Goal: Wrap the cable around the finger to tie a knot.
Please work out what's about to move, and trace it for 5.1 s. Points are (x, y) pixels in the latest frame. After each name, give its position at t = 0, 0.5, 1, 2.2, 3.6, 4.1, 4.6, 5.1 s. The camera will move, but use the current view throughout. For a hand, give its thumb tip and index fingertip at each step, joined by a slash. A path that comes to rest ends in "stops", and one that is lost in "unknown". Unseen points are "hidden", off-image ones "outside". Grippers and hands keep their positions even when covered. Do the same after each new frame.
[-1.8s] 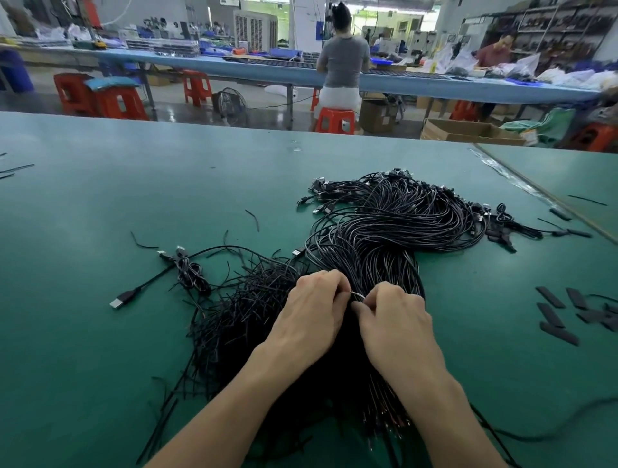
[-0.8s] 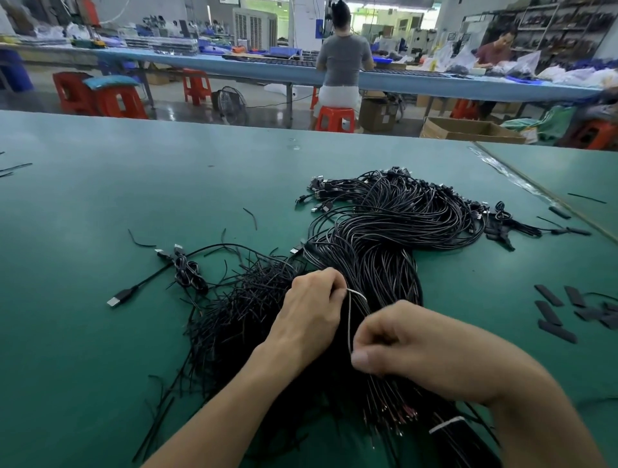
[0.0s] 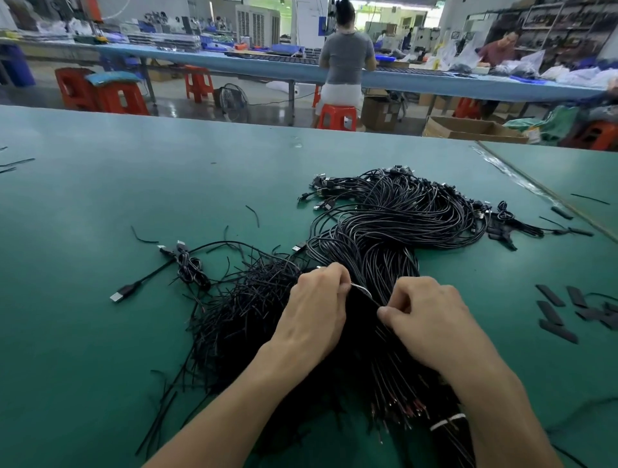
black USB cable: (375, 305) (381, 339) (383, 262) (335, 295) (352, 292) (322, 282) (322, 284) (346, 300)
left hand: (344, 277)/(349, 289) (338, 275)/(344, 288) (343, 298)/(360, 267) (334, 202)/(376, 198) (375, 243)/(382, 329) (338, 205)/(388, 231) (329, 214)/(368, 235) (377, 247)/(354, 323)
right hand: (376, 305)/(391, 315) (381, 352)/(394, 370) (407, 262)/(397, 276) (337, 273)/(355, 314) (359, 278)/(369, 283) (356, 265)/(351, 290) (339, 297)/(348, 318) (368, 288)/(374, 292)

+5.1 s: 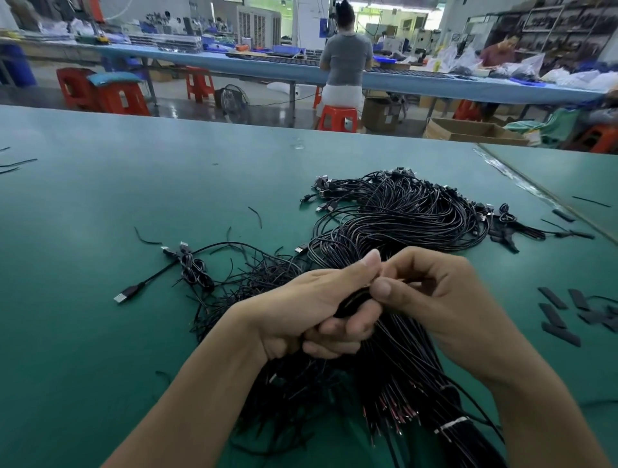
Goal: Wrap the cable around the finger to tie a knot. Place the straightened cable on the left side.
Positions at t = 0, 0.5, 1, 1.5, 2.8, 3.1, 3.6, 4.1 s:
black USB cable: (352, 303) (378, 294) (377, 277) (377, 277) (304, 247) (305, 249) (306, 247) (361, 262)
black twist tie: hidden hidden hidden hidden hidden hidden (326, 292) (373, 259)
left hand: (383, 251)/(361, 326) (394, 246)/(395, 297) (429, 299)/(402, 274) (403, 291)/(383, 267) (308, 205)/(294, 256) (316, 213)/(298, 255) (312, 206)/(300, 258) (353, 231)/(345, 301)
right hand: (375, 291)/(380, 294) (386, 269)/(391, 279) (377, 255)/(392, 259) (379, 247)/(394, 253) (314, 306)/(323, 305) (307, 315)/(310, 317) (330, 286)/(320, 291) (358, 250)/(382, 231)

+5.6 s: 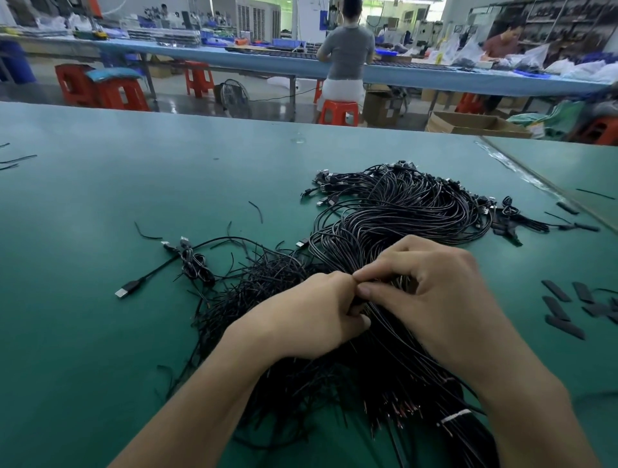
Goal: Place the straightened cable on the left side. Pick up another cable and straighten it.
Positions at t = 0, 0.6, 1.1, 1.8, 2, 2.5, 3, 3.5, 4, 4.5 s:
black USB cable: (361, 294) (352, 264) (386, 255) (363, 243) (372, 279) (370, 241) (354, 235) (371, 250) (187, 242) (192, 264)
black twist tie: (355, 284) (367, 241) (369, 245) (372, 250) (372, 249) (373, 249) (365, 252) (363, 266) hidden hidden
left hand: (366, 316)/(340, 310) (367, 245)/(368, 251) (368, 245)/(377, 227) (345, 248)/(336, 199) (359, 250)/(381, 250) (368, 240)/(372, 257) (369, 263)/(347, 226) (357, 267)/(369, 244) (196, 245)/(197, 224) (318, 245)/(323, 243)
right hand: (356, 290)/(349, 278) (375, 235)/(369, 245) (372, 260)/(376, 259) (373, 245)/(370, 260) (376, 245)/(371, 260) (375, 241)/(372, 247) (356, 252)/(352, 269) (356, 266)/(354, 282) (435, 251)/(417, 249) (363, 306)/(369, 304)

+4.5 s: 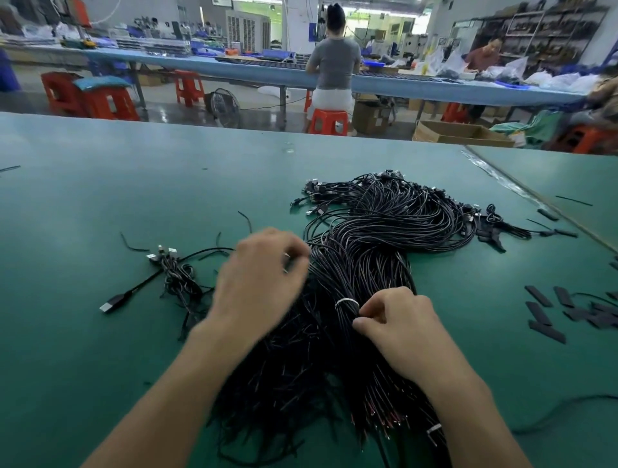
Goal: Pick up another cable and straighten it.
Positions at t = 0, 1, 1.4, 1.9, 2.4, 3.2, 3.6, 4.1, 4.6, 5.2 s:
black USB cable: hidden (369, 338) (356, 319) (371, 325) (346, 312) (367, 363) (348, 310) (360, 384) (351, 311) (395, 363)
left hand: (305, 256)/(310, 254) (340, 294)/(338, 301) (343, 299)/(338, 304) (337, 292)/(334, 299) (343, 293)/(343, 296) (335, 292)/(336, 301) (342, 293)/(341, 296) (335, 293)/(336, 301) (341, 294)/(342, 299) (338, 291)/(340, 296)
right hand: (351, 316)/(357, 313) (370, 337)/(383, 356) (353, 315)/(359, 321) (369, 329)/(386, 341) (344, 301)/(362, 319) (387, 358)/(386, 363) (349, 299)/(358, 312) (377, 400)/(389, 396) (350, 301)/(360, 311) (395, 354)/(411, 367)

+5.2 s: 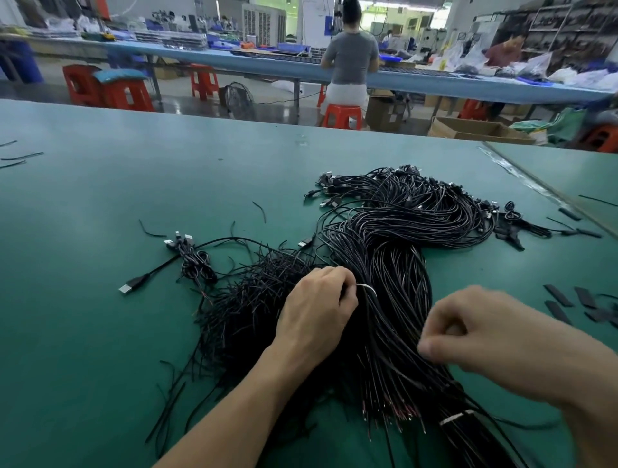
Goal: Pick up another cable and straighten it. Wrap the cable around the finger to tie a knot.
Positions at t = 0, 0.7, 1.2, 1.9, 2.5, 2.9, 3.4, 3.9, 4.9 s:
black USB cable: (410, 352) (368, 303) (377, 341) (398, 279) (377, 276) (382, 282) (343, 302) (359, 272) (360, 286)
left hand: (353, 280)/(354, 286) (355, 281)/(353, 287) (343, 271)/(344, 282) (339, 270)/(355, 267) (373, 240)/(336, 277) (419, 279)/(401, 339) (354, 208)/(395, 206) (373, 242)/(387, 283) (372, 239)/(393, 331)
right hand: (410, 344)/(426, 357) (376, 299)/(377, 299) (384, 352)/(390, 360) (422, 274)/(415, 283) (385, 279)/(381, 284) (390, 272)/(383, 282) (354, 270)/(358, 298) (379, 276)/(374, 280) (376, 273)/(381, 275)

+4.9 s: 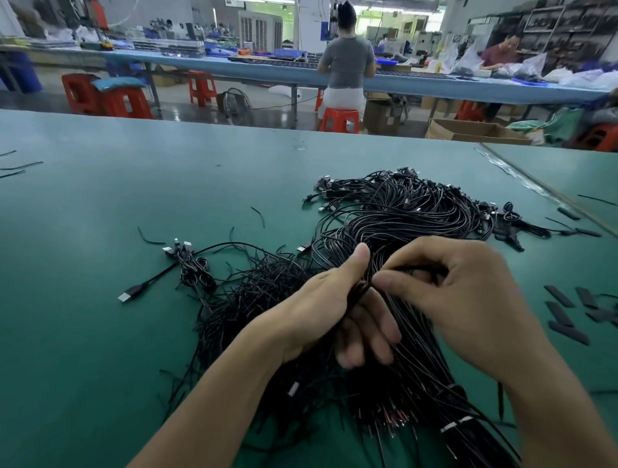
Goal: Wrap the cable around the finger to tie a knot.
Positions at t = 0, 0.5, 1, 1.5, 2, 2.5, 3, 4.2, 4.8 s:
black USB cable: (359, 291) (327, 288) (361, 307) (346, 319) (382, 296) (378, 275) (350, 256) (345, 250) (382, 269)
left hand: (370, 244)/(392, 336) (323, 215)/(373, 233) (378, 263)/(392, 333) (384, 259)/(348, 308) (386, 237)/(382, 262) (397, 299)/(384, 273) (355, 261)/(362, 289) (345, 245)/(342, 276) (374, 239)/(403, 240)
right hand: (375, 278)/(380, 280) (338, 309)/(367, 336) (379, 296)/(376, 298) (378, 282)/(384, 289) (373, 255)/(384, 262) (372, 250)/(386, 254) (371, 245)/(375, 242) (382, 251)/(377, 255) (370, 258)/(355, 264)

